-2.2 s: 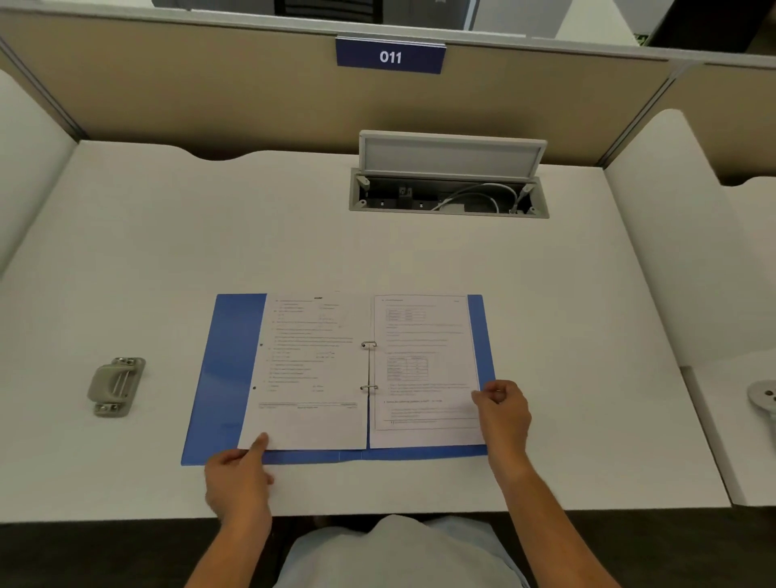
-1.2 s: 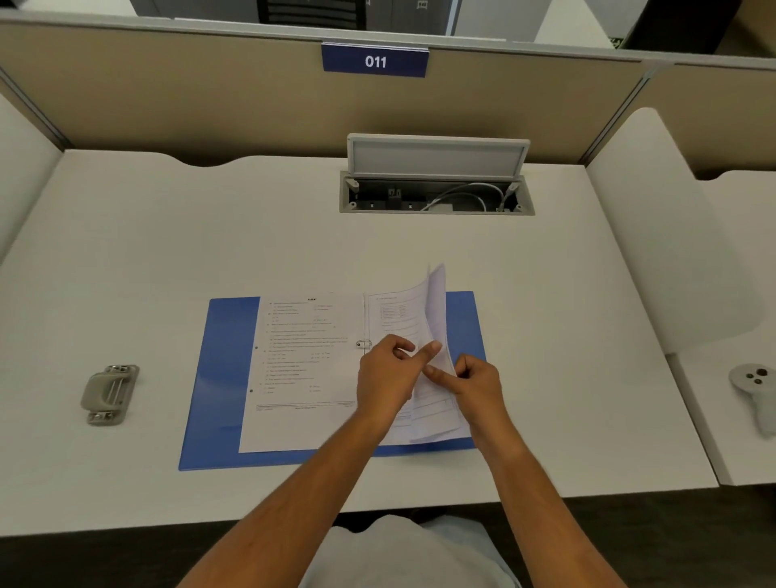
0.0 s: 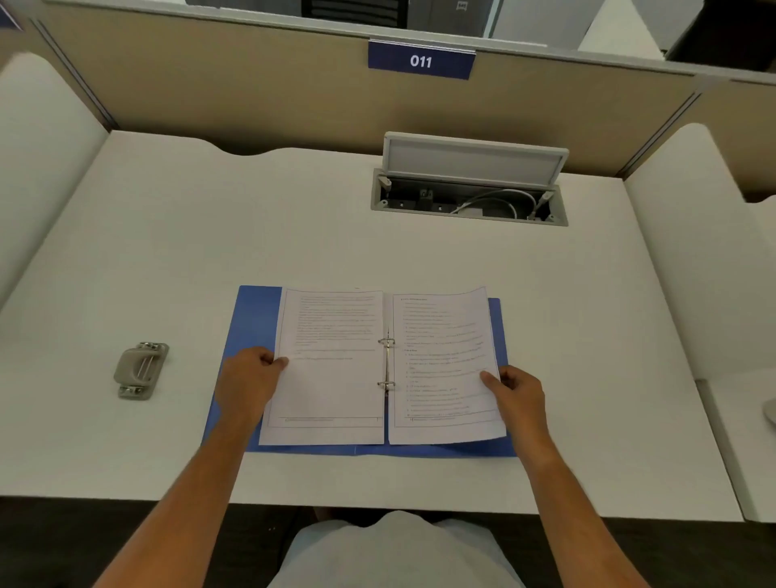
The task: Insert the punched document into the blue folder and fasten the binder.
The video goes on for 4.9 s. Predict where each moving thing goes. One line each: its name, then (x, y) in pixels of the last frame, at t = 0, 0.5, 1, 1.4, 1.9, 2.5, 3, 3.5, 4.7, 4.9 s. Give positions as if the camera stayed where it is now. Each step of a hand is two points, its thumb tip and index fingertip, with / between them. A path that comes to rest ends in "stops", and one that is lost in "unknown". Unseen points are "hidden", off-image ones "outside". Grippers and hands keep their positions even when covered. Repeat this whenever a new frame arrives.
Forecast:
punched white document pages: (386, 366) (388, 366) (389, 363) (404, 364) (388, 365) (335, 362) (322, 364) (326, 364) stops
left hand: (284, 356)/(277, 365) (364, 349)/(352, 352) (429, 341)/(417, 353) (348, 343)/(344, 348) (280, 354)/(272, 364) (280, 358)/(262, 360) (269, 354)/(260, 363) (244, 357)/(232, 347) (293, 358)/(293, 364) (304, 357)/(290, 363)
right hand: (482, 375)/(486, 389) (465, 370)/(482, 386) (428, 374)/(458, 387) (480, 364)/(489, 388) (489, 369)/(492, 388) (347, 350)/(353, 356) (323, 363)/(339, 352) (346, 386)/(366, 359) (374, 372)/(378, 361) (381, 372)/(385, 363)

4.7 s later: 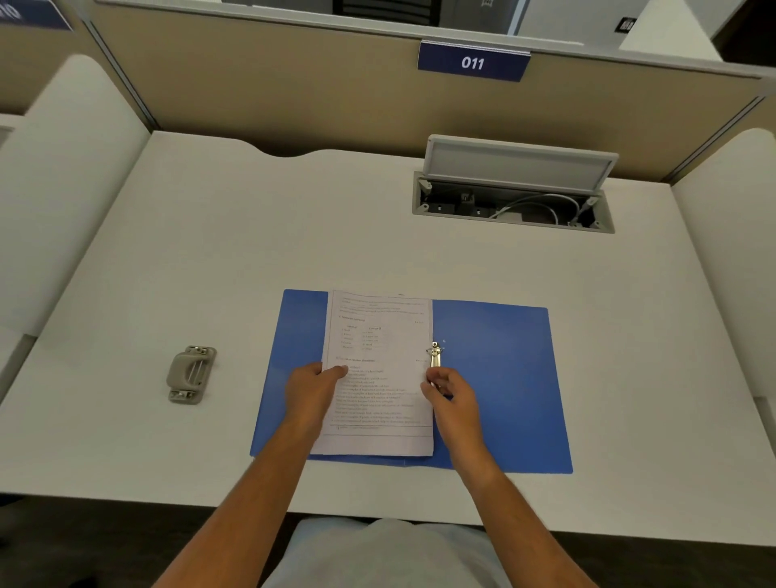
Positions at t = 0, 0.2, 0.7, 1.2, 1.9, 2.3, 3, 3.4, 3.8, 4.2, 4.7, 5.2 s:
blue ring binder: (412, 378) (412, 378) (412, 378) (412, 378) (412, 378) (412, 378) (412, 378) (413, 378) (428, 376) (480, 382) (485, 386) (426, 367)
punched white document pages: (377, 375) (379, 373) (379, 372) (451, 366) (492, 382) (481, 378) (494, 383) (494, 383) (494, 383) (494, 383) hidden hidden
left hand: (342, 366)/(343, 373) (354, 366)/(340, 371) (353, 363)/(327, 354) (471, 381)/(464, 365) (437, 400)/(433, 393) (443, 396)/(438, 390) (287, 389)/(249, 388) (281, 374)/(273, 384) (295, 344)/(317, 349) (452, 383)/(450, 348) (459, 413)/(445, 361) (400, 401)/(385, 350)
right hand: (425, 382)/(428, 371) (432, 383)/(435, 373) (437, 387)/(439, 379) (497, 376)/(480, 379) (536, 397)/(538, 387) (519, 392)/(525, 367) (517, 403)/(547, 383) (515, 405)/(558, 383) (517, 404)/(542, 382) (554, 388)/(565, 380) (580, 377)/(565, 383) (413, 433)/(449, 368)

